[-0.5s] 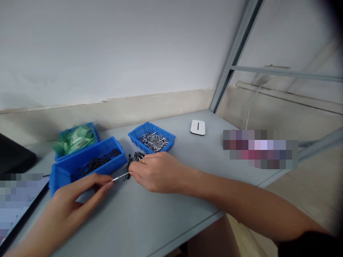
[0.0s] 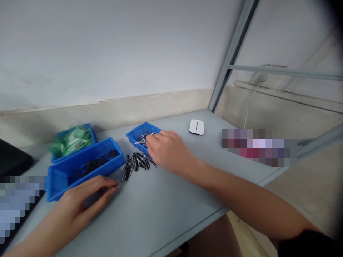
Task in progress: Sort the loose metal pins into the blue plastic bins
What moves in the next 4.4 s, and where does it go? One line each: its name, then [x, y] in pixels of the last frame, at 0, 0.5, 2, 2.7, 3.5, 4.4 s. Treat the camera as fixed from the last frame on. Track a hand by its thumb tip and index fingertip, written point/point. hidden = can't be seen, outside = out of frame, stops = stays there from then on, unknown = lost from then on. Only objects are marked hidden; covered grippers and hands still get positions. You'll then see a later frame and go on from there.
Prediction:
silver metal pin: hidden hidden hidden hidden [116, 193] [120, 201]
left hand: [116, 190]/[117, 191] [117, 198]/[124, 185] [118, 193]/[120, 190] [114, 196]/[123, 189] [114, 200]/[122, 191] [118, 206]/[125, 206]
right hand: [150, 144]/[152, 149] [127, 183]/[132, 182] [127, 210]/[133, 203] [125, 192]/[128, 186] [124, 192]/[134, 190] [120, 196]/[130, 193]

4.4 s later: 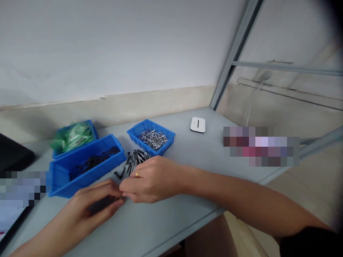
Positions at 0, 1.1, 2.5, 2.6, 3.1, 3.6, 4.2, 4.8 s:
silver metal pin: [121, 197] hidden hidden hidden hidden [120, 186] stops
left hand: [119, 202]/[125, 202] [120, 202]/[121, 204] [121, 206]/[126, 201] [121, 204]/[123, 205] [117, 206]/[123, 204] [117, 189]/[117, 192] [117, 190]/[115, 193] [114, 190]/[117, 193]
right hand: [121, 193]/[130, 189] [128, 192]/[115, 195] [125, 194]/[110, 193] [125, 194]/[118, 193] [125, 193]/[129, 191] [124, 183]/[133, 182] [125, 182]/[133, 181] [109, 210]/[134, 186]

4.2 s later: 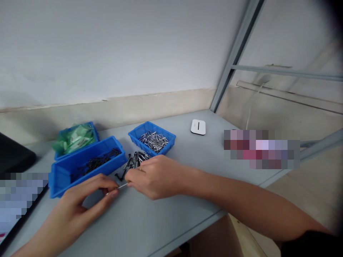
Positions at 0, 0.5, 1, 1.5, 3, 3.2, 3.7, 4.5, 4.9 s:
silver metal pin: [122, 186] [122, 186] [125, 186] [126, 186] [112, 191] [110, 194] [118, 192] [110, 192] [111, 193]
left hand: [118, 191]/[116, 194] [115, 192]/[118, 195] [117, 189]/[121, 194] [119, 188]/[122, 194] [116, 193]/[116, 196] [117, 195]/[115, 198] [119, 193]/[118, 200] [116, 194]/[115, 196] [117, 195]/[115, 204]
right hand: [126, 183]/[135, 182] [112, 211]/[135, 188] unknown

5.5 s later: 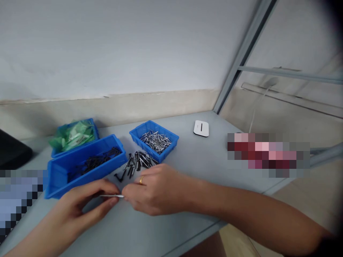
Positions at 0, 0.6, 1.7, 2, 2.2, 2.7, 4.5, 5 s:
silver metal pin: [113, 196] [106, 197] [119, 197] [121, 185] [122, 182] [120, 185] hidden hidden
black metal pin: hidden hidden hidden hidden hidden hidden [119, 186] [125, 192]
left hand: [117, 197]/[117, 200] [115, 196]/[115, 202] [120, 199]/[115, 209] [116, 191]/[112, 199] [114, 188]/[111, 194] [113, 188]/[114, 194] [113, 189]/[120, 185] [118, 197]/[122, 189]
right hand: [128, 195]/[137, 197] [125, 196]/[125, 191] [125, 194]/[135, 194] [130, 184]/[139, 187] [132, 179]/[138, 182] [126, 194]/[133, 190] [129, 198]/[135, 188] [130, 193]/[138, 193]

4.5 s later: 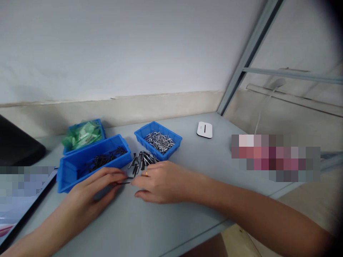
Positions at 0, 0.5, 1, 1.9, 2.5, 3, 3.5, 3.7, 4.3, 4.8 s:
black metal pin: [124, 183] [129, 190] [129, 190] [122, 187] [117, 191] hidden hidden hidden hidden [121, 193]
left hand: [118, 186]/[125, 182] [123, 193]/[127, 186] [124, 195]/[127, 193] [118, 191]/[120, 191] [116, 189]/[117, 194] [120, 203]/[124, 207] [119, 207]/[122, 211] [122, 204]/[123, 209] [124, 204]/[127, 208] [124, 198]/[122, 201]
right hand: [134, 195]/[139, 186] [134, 190]/[142, 190] [133, 191]/[141, 189] [135, 195]/[136, 192] [136, 201]/[132, 197] [137, 204]/[121, 202] [135, 208]/[129, 204] [131, 205]/[134, 204] [129, 198]/[142, 205] [130, 200]/[138, 201]

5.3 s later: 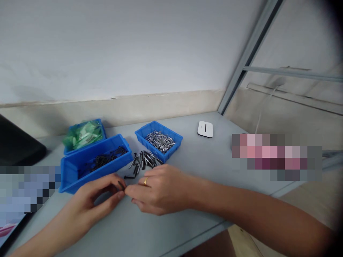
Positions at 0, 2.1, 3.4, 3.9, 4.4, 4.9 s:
black metal pin: [130, 177] [130, 177] [130, 177] [130, 177] [131, 183] [132, 189]
left hand: [125, 190]/[125, 195] [124, 198]/[124, 206] unknown
right hand: [134, 198]/[136, 195] [141, 184]/[143, 190] [144, 185]/[143, 182] [143, 186]/[142, 183] [144, 186]/[144, 183] [130, 196]/[138, 189]

